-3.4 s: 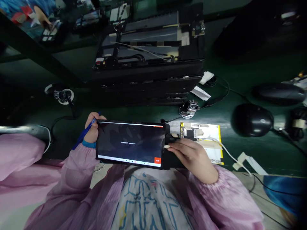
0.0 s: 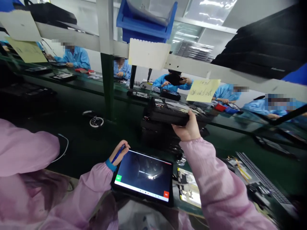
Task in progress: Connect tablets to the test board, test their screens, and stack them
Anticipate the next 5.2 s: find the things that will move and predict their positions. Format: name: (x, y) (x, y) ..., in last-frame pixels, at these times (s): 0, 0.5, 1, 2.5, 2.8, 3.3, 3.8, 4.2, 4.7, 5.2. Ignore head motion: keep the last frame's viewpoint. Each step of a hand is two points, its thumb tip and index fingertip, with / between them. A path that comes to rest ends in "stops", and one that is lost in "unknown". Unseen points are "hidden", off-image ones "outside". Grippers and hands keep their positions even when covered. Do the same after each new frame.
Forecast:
black tablet screen assembly: (144, 176) (145, 174) (150, 174) (150, 170) stops
blue pen: (118, 153) (119, 153) (123, 151) (123, 148) (123, 148) (126, 146) (129, 146) (128, 148) (123, 150) (122, 151)
left hand: (129, 147)/(127, 147) (130, 147)/(128, 147) (133, 147)/(130, 147) (131, 144)/(130, 144) (132, 143)/(130, 144) (135, 144)/(131, 142) (139, 144)/(133, 142) (137, 145)/(133, 143) (132, 145)/(130, 145) (131, 146)/(130, 146)
right hand: (188, 110)/(183, 110) (189, 139)/(179, 140) (178, 185)/(176, 181) (176, 164)/(174, 164) (183, 171)/(182, 172) (181, 180)/(179, 180) (181, 180)/(181, 184) (179, 181)/(181, 186) (177, 187)/(175, 184) (178, 183)/(179, 185)

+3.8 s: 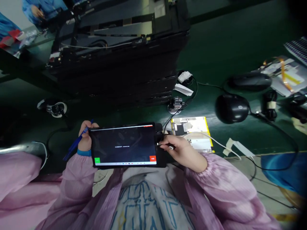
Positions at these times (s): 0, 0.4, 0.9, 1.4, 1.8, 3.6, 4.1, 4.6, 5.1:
black tablet screen assembly: (126, 146) (125, 147) (123, 152) (120, 154) (122, 156) (122, 153) (123, 152) (120, 153) (122, 148)
blue pen: (76, 143) (77, 144) (76, 147) (77, 148) (82, 146) (86, 143) (84, 143) (76, 147) (72, 148)
left hand: (84, 135)/(90, 127) (86, 135)/(92, 129) (80, 139)/(91, 132) (79, 141)/(91, 133) (84, 138)/(94, 133) (88, 132)/(98, 132) (87, 133)/(97, 132) (79, 136)/(93, 133) (73, 138)/(90, 133)
right hand: (162, 145)/(163, 148) (161, 144)/(163, 150) (159, 153)/(158, 149) (159, 149)/(161, 150) (147, 127)/(156, 107) (135, 173)/(129, 168) (137, 171)/(135, 166) (146, 169)/(153, 153) (146, 167)/(154, 151)

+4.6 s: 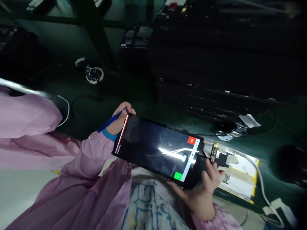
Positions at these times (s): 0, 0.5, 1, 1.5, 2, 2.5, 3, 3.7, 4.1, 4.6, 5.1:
black tablet screen assembly: (157, 150) (162, 146) (160, 148) (160, 146) (161, 146) (161, 146) (160, 146) (157, 145) (158, 145) (155, 146) (154, 146)
left hand: (123, 110)/(129, 112) (119, 110)/(128, 111) (123, 107)/(129, 111) (125, 105)/(130, 110) (124, 105)/(130, 109) (125, 105)/(130, 109) (125, 105)/(130, 108) (122, 103)/(129, 107) (131, 106)/(129, 107) (131, 108)/(128, 107) (129, 109)/(127, 108)
right hand: (169, 176)/(205, 172) (168, 173)/(206, 170) (168, 173)/(204, 166) (174, 175)/(204, 161) (183, 174)/(203, 158) (183, 174)/(202, 157) (182, 173)/(200, 158) (225, 160)/(246, 151) (221, 167)/(222, 158) (214, 164)/(211, 160) (211, 162)/(216, 163)

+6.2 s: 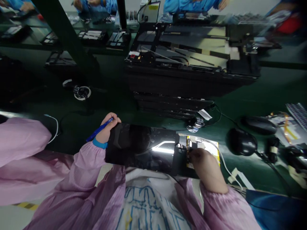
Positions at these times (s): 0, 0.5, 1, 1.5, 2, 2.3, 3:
black tablet screen assembly: (141, 148) (139, 150) (158, 159) (154, 153) (152, 150) (152, 148) (185, 47)
blue pen: (100, 129) (78, 150) (91, 195) (117, 166) (120, 156) (114, 168) (153, 159)
left hand: (118, 120)/(116, 120) (105, 134)/(97, 131) (114, 174)/(105, 184) (119, 159)/(120, 164) (125, 159)/(119, 148) (126, 156)/(125, 149) (168, 167)/(166, 170)
right hand: (192, 154)/(190, 156) (179, 167)/(178, 156) (189, 161)/(184, 156) (188, 167)/(177, 164) (172, 153)/(171, 144) (158, 152)/(155, 136) (205, 115)/(199, 114)

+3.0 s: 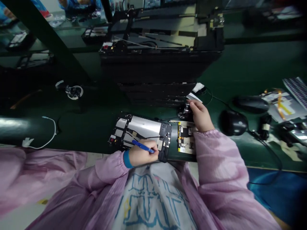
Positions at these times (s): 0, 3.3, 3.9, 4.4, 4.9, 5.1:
blue pen: (143, 147) (86, 156) (111, 151) (110, 146) (104, 139) (96, 149)
left hand: (156, 153)/(155, 155) (104, 140)/(96, 142) (115, 140)/(109, 143) (115, 138)/(108, 138) (115, 132)/(108, 134) (112, 130)/(103, 135)

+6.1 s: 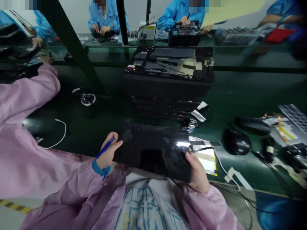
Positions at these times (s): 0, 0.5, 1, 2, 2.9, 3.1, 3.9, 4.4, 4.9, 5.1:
blue pen: (105, 148) (114, 146) (175, 157) (184, 150) (184, 149) (184, 149) (195, 163) (194, 165) (183, 157) (183, 156)
black tablet screen assembly: (153, 152) (149, 149) (149, 140) stops
left hand: (121, 139)/(115, 140) (124, 140)/(119, 140) (182, 150)/(179, 146) (183, 145)/(185, 145) (184, 144)/(185, 146) (184, 143)/(185, 145) (204, 158)/(202, 156) (200, 162)/(200, 161) (185, 151)/(183, 156) (186, 150)/(183, 153)
right hand: (184, 152)/(174, 149) (197, 151)/(193, 148) (206, 152)/(205, 156) (192, 152)/(192, 148) (191, 153)/(189, 147) (191, 153)/(187, 146) (210, 160)/(207, 159) (210, 159)/(208, 160) (199, 153)/(198, 154) (196, 157)/(192, 150)

